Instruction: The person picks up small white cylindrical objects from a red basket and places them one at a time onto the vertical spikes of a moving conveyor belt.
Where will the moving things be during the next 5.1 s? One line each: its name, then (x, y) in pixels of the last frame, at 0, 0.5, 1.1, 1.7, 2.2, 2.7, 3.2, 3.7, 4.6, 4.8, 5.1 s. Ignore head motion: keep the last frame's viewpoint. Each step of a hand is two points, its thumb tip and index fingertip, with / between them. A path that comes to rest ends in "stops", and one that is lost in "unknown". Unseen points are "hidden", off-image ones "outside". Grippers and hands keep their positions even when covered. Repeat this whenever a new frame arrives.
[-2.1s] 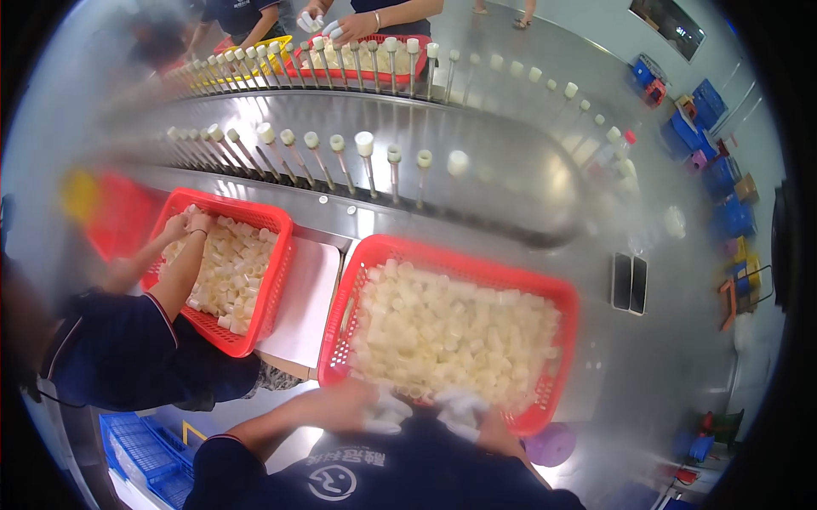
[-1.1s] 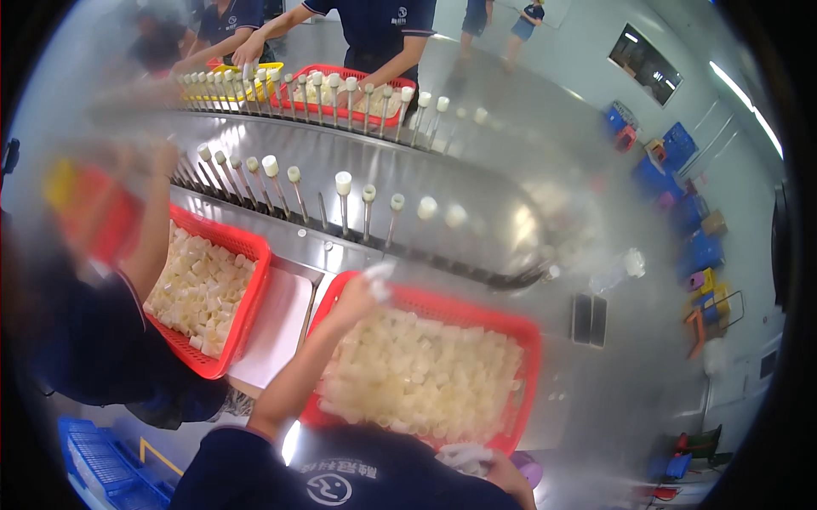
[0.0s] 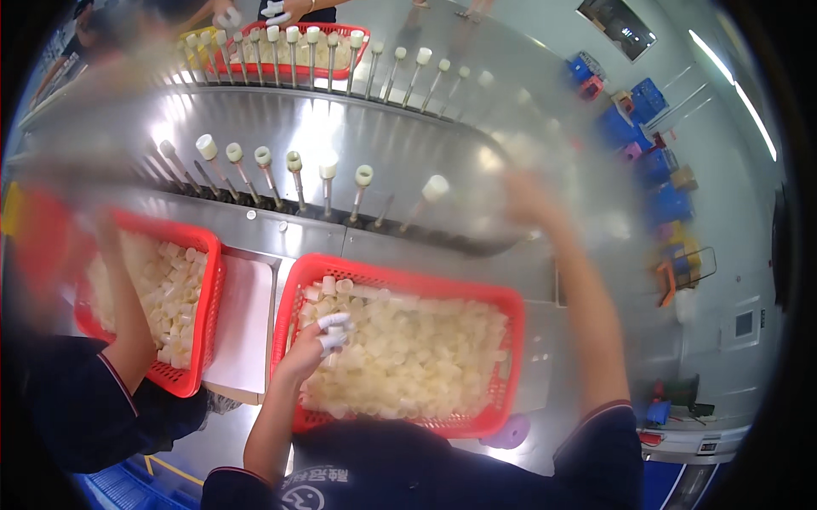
small white cylindrical cap: (333, 333) (342, 314) (355, 152) (223, 149) hidden hidden hidden hidden hidden hidden hidden
small white cylindrical cap: hidden hidden (457, 293) (473, 195) hidden hidden hidden hidden hidden hidden hidden
small white cylindrical cap: hidden hidden hidden (363, 314) (324, 315) (342, 173) hidden hidden hidden hidden hidden
small white cylindrical cap: hidden hidden hidden hidden (474, 311) (456, 280) (433, 184) (444, 179) hidden hidden hidden
left hand: (346, 338)/(350, 317) (353, 335)/(351, 299) (354, 156)/(353, 152) (376, 326)/(375, 293) (335, 330)/(329, 296) (359, 182)/(349, 171) (395, 306)/(399, 292) (356, 317)/(359, 306) (361, 303)/(356, 282) (371, 310)/(362, 285) (396, 342)/(393, 322)
right hand: (503, 208)/(495, 183) (555, 235)/(560, 224) (444, 302)/(465, 284) (464, 195)/(477, 183) (485, 297)/(482, 293) (441, 280)/(452, 272) (413, 185)/(421, 176) (433, 181)/(441, 172) (476, 284)/(482, 274) (425, 320)/(437, 306) (415, 319)/(425, 305)

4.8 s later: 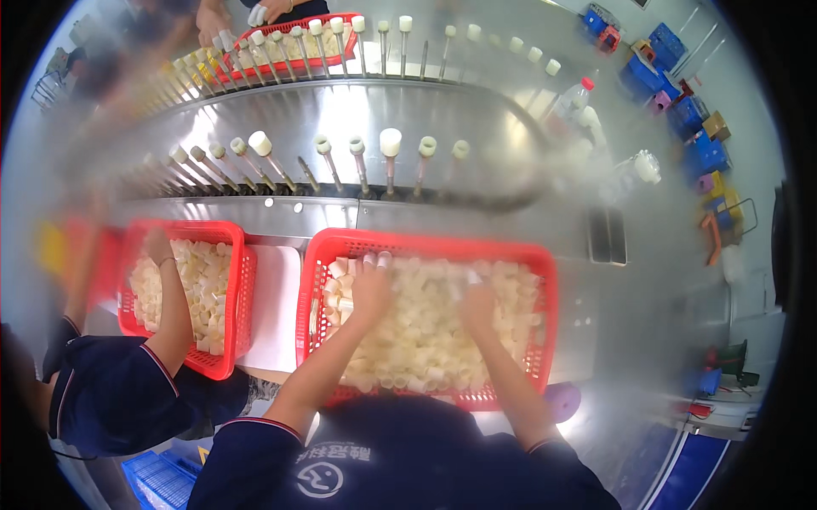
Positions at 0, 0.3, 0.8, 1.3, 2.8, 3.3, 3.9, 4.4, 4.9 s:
small white cylindrical cap: hidden hidden (386, 327) (364, 320) (339, 128) hidden hidden hidden hidden
small white cylindrical cap: hidden hidden hidden hidden hidden (395, 300) (294, 204) (301, 142) (277, 140)
small white cylindrical cap: hidden hidden hidden hidden hidden (419, 305) (447, 305) (478, 304) (474, 142)
left hand: (396, 282)/(385, 257) (425, 312)/(421, 292) (386, 335)/(384, 327) (365, 322)/(376, 309) (345, 137)/(342, 126) (399, 302)/(405, 289) (316, 209)/(305, 187) (312, 152)/(298, 149) (354, 265)/(362, 258)
right hand: (452, 287)/(463, 271) (442, 287)/(452, 272) (415, 338)/(427, 330) (398, 361)/(405, 332) (393, 338)/(387, 325) (411, 318)/(415, 280) (440, 307)/(441, 287) (466, 304)/(466, 285) (475, 150)/(480, 139)

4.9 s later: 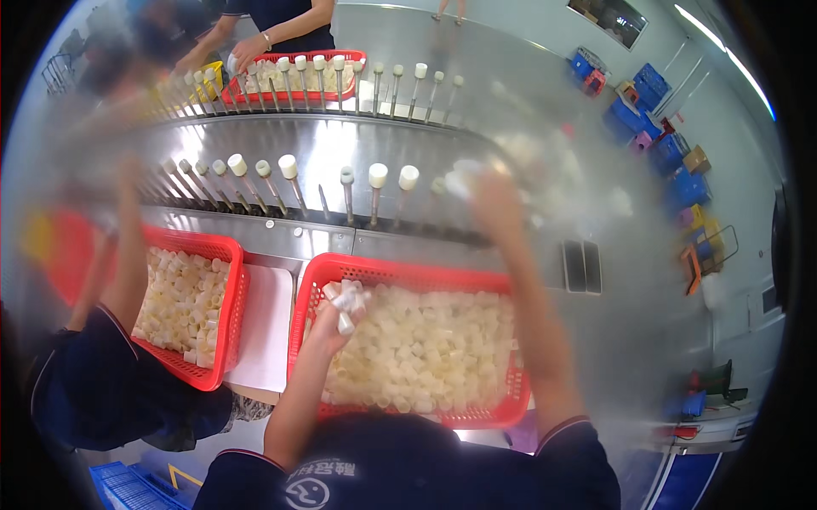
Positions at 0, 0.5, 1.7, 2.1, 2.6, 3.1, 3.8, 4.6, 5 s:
small white cylindrical cap: (350, 300) (347, 290) (399, 167) hidden hidden hidden hidden hidden hidden
small white cylindrical cap: hidden hidden (493, 218) (501, 180) hidden hidden hidden hidden hidden
small white cylindrical cap: hidden hidden hidden (352, 263) (330, 212) (416, 156) hidden hidden hidden
small white cylindrical cap: hidden hidden hidden hidden hidden (490, 295) (528, 193) hidden hidden
small white cylindrical cap: hidden hidden hidden hidden hidden hidden hidden (474, 338) (469, 303)
left hand: (350, 287)/(357, 282) (345, 297)/(346, 268) (400, 185)/(404, 174) (363, 241)/(375, 237) (342, 220)/(335, 195) (403, 179)/(412, 175) (373, 331)/(376, 319) (394, 345)/(386, 334) (399, 363)/(401, 355)
right hand: (465, 188)/(471, 179) (497, 190)/(503, 173) (482, 227)/(492, 212) (498, 191)/(498, 189) (534, 276)/(526, 271) (486, 295)/(491, 274) (520, 200)/(520, 184) (487, 332)/(479, 326) (459, 307)/(465, 290)

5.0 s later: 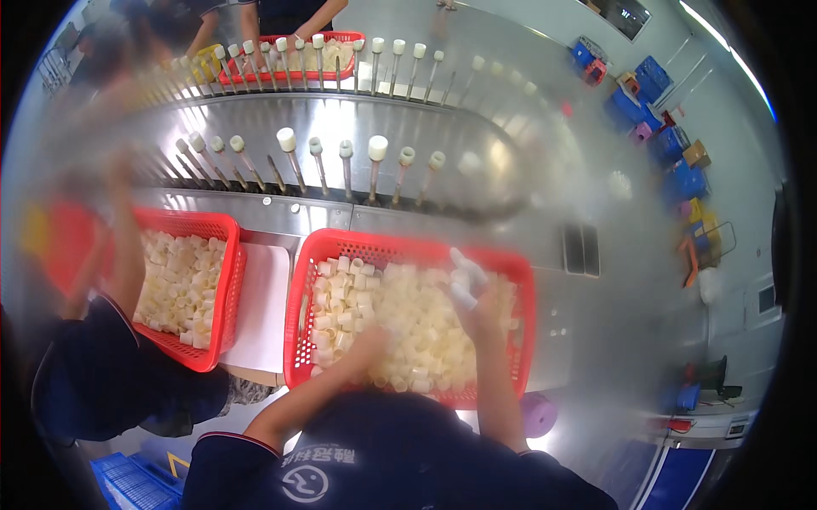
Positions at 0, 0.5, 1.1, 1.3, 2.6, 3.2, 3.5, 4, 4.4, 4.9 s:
small white cylindrical cap: (463, 280) (513, 187) (532, 185) (542, 187) hidden hidden hidden hidden hidden hidden
small white cylindrical cap: hidden (378, 331) (362, 306) (356, 294) (359, 155) (256, 132) hidden hidden hidden hidden
small white cylindrical cap: hidden hidden hidden hidden (462, 199) (500, 193) hidden hidden hidden hidden
small white cylindrical cap: hidden hidden hidden hidden hidden (342, 224) (318, 157) hidden hidden hidden
small white cylindrical cap: hidden hidden hidden hidden hidden hidden hidden hidden (427, 327) (424, 304)
left hand: (390, 346)/(392, 339) (383, 341)/(386, 328) (362, 314)/(364, 295) (356, 312)/(353, 281) (364, 173)/(354, 169) (361, 235)/(351, 203) (327, 171)/(323, 149) (381, 208)/(378, 201) (399, 331)/(399, 321) (385, 343)/(390, 338)
right hand: (452, 286)/(458, 267) (498, 198)/(506, 180) (523, 185)/(532, 175) (534, 190)/(543, 177) (452, 206)/(459, 185) (468, 213)/(473, 191) (378, 336)/(366, 314) (379, 320)/(369, 316) (436, 325)/(420, 311) (430, 299)/(424, 288)

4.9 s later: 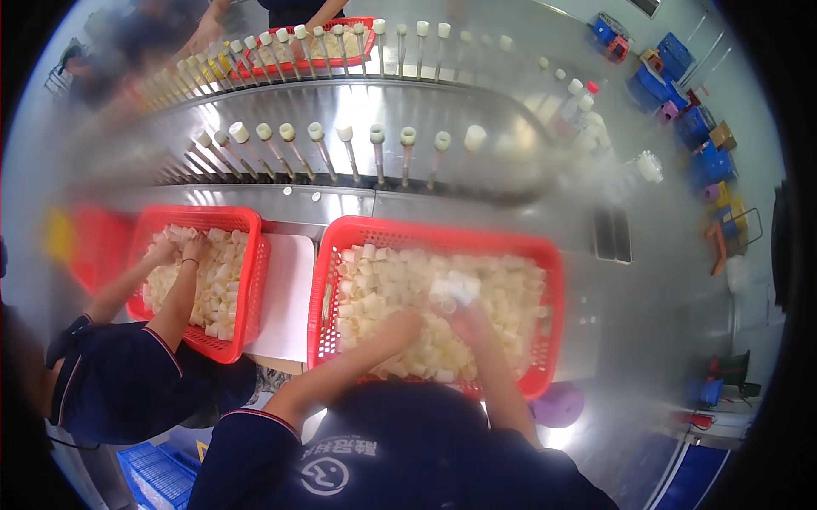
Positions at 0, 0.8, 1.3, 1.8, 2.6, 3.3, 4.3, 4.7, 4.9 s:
small white cylindrical cap: (449, 292) (456, 285) (488, 149) (541, 162) hidden hidden hidden hidden hidden
small white cylindrical cap: hidden (385, 280) (431, 139) hidden hidden hidden hidden hidden hidden
small white cylindrical cap: hidden hidden hidden (421, 211) (360, 132) hidden hidden hidden hidden
small white cylindrical cap: hidden hidden hidden hidden (493, 233) (531, 135) hidden hidden hidden
small white cylindrical cap: hidden hidden hidden hidden hidden (373, 248) (378, 121) hidden hidden
small white cylindrical cap: hidden hidden hidden hidden hidden hidden (490, 299) (520, 201) (550, 158)
left hand: (410, 331)/(416, 326) (371, 269)/(382, 263) (441, 141)/(438, 132) (438, 221)/(436, 193) (366, 137)/(355, 134) (380, 231)/(396, 222) (388, 133)/(381, 122) (410, 255)/(414, 238) (374, 280)/(378, 274)
right hand: (455, 287)/(449, 275) (455, 283)/(456, 269) (483, 152)/(489, 136) (530, 172)/(537, 160) (479, 237)/(492, 217) (518, 158)/(516, 139) (477, 302)/(486, 290) (509, 201)/(512, 188) (530, 158)/(536, 153)

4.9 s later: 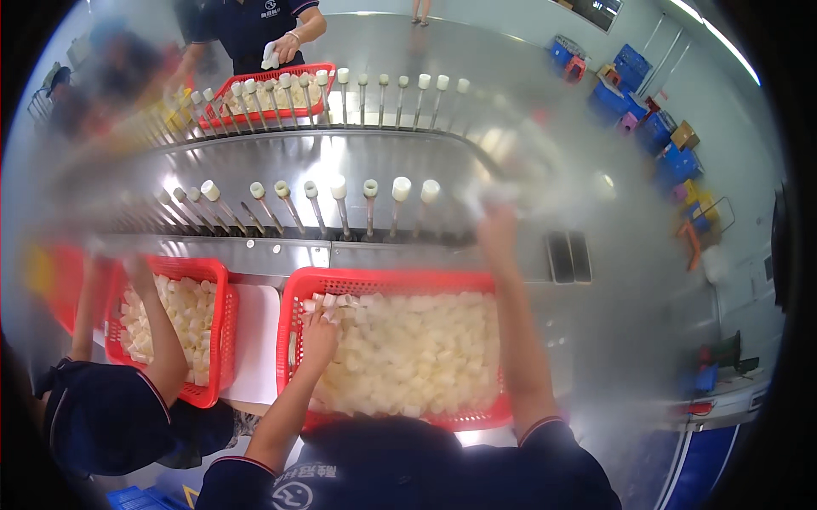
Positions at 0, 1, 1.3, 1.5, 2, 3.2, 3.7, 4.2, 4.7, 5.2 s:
small white cylindrical cap: (327, 306) (257, 186) hidden hidden hidden hidden hidden hidden hidden hidden
small white cylindrical cap: hidden hidden hidden hidden (421, 341) (411, 332) (408, 323) (424, 184) (466, 202) hidden
small white cylindrical cap: hidden hidden hidden hidden hidden (358, 348) (347, 343) (365, 392) (344, 353) (281, 179)
left hand: (337, 326)/(341, 319) (268, 193)/(260, 184) (318, 193)/(303, 190) (340, 284)/(340, 270) (369, 346)/(376, 323) (369, 358)/(369, 340) (329, 329)/(357, 334) (363, 383)/(376, 383) (345, 346)/(354, 338) (284, 184)/(279, 170)
right hand: (471, 201)/(478, 195) (395, 339)/(397, 316) (397, 327)/(400, 323) (402, 329)/(400, 325) (432, 323)/(408, 322) (415, 329)/(406, 319) (418, 315)/(407, 307) (411, 197)/(416, 176) (452, 200)/(457, 180) (459, 289)/(459, 274)

